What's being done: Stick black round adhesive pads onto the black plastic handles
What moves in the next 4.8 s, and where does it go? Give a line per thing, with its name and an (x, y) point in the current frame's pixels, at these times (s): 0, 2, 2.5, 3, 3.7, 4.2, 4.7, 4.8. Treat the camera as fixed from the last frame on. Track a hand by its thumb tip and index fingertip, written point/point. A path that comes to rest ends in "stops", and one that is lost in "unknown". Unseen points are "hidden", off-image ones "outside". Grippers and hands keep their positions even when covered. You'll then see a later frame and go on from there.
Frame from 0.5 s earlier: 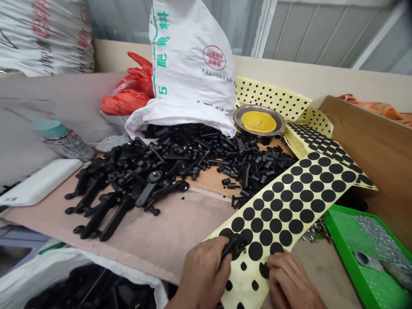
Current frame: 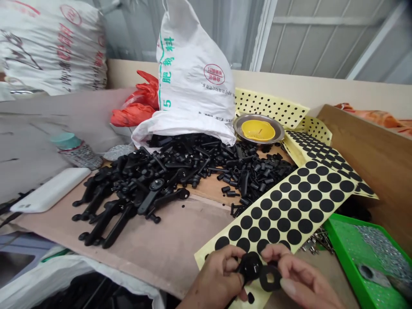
yellow sheet of black round pads: (277, 219) (277, 219) (277, 219) (273, 215) (271, 213) stops
black plastic crank handle: (169, 199) (169, 199) (167, 198) (190, 208) (208, 252) (215, 257) (218, 268) (218, 269)
black round adhesive pad: hidden hidden hidden (229, 262) (224, 275) (231, 276) (228, 272) (228, 274)

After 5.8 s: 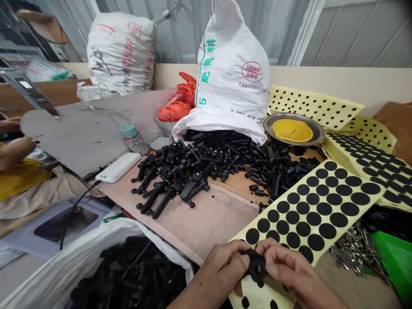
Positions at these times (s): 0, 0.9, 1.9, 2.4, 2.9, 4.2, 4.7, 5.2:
black plastic crank handle: (191, 185) (191, 185) (191, 185) (191, 185) (191, 182) (238, 239) stops
left hand: (249, 255)/(257, 263) (247, 269)/(253, 269) unknown

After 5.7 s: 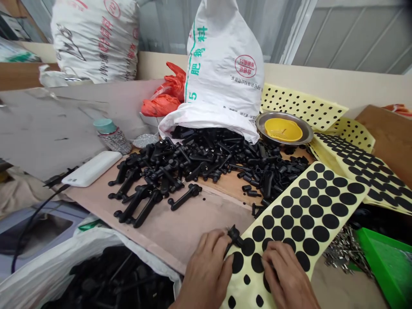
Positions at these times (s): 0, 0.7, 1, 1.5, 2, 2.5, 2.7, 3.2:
black plastic crank handle: (232, 239) (234, 237) (241, 245) (249, 264) (250, 269) stops
black round adhesive pad: (257, 263) (260, 264) (264, 265) (271, 268) (264, 271) stops
left hand: (228, 255)/(235, 246) (230, 256)/(237, 249) (229, 254)/(237, 251) (251, 282)/(258, 256) (247, 286)/(256, 260) (243, 286)/(252, 255) (244, 285)/(252, 253) (245, 286)/(254, 255)
right hand: (268, 263)/(263, 268) (267, 278)/(266, 284) unknown

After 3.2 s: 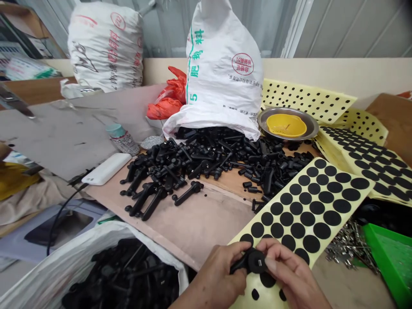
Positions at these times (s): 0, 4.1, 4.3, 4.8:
black plastic crank handle: (188, 193) (227, 257) (230, 261) (234, 269)
left hand: (242, 275)/(252, 247) (233, 258)/(236, 246) (236, 256)/(244, 251) (234, 250)/(244, 250)
right hand: (269, 257)/(272, 269) (268, 258)/(268, 265) (262, 257)/(263, 266) (257, 260)/(262, 269)

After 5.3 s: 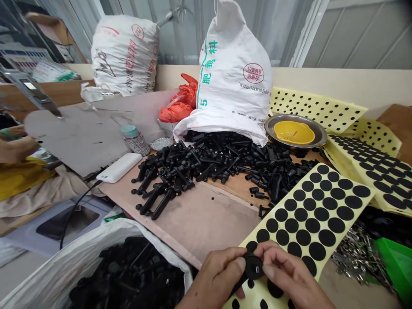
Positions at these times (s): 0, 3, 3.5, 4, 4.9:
black plastic crank handle: hidden (152, 198) (152, 198) (152, 198) (223, 218)
bunch of black plastic handles: (158, 174) (156, 164) (167, 168) (188, 174) (191, 175)
left hand: (249, 260)/(258, 264) (151, 170)/(143, 161) (175, 175)/(168, 172) (204, 183)/(199, 178) (214, 235)/(215, 227)

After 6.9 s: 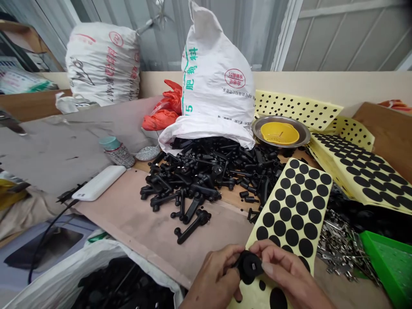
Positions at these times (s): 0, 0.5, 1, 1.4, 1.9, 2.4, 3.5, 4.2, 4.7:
black plastic crank handle: (243, 264) (241, 266) (241, 268) (234, 277) (235, 273) (233, 276) (232, 280) (226, 297) hidden
black round adhesive pad: (252, 265) (251, 267) (250, 268) (250, 270) (248, 269) (248, 272) (248, 277) (240, 278) hidden
left hand: (242, 269)/(251, 255) (241, 262)/(251, 256) (241, 259)/(248, 256) (239, 259)/(251, 263) (238, 264)/(249, 275) (235, 271)/(249, 280) (244, 271)/(247, 272) (243, 284)/(244, 277) unknown
right hand: (264, 261)/(267, 273) (260, 262)/(266, 275) (257, 264)/(265, 275) (256, 264)/(261, 274) (257, 268)/(263, 279) (256, 268)/(262, 279) (254, 269)/(261, 282) (267, 266)/(254, 270) unknown

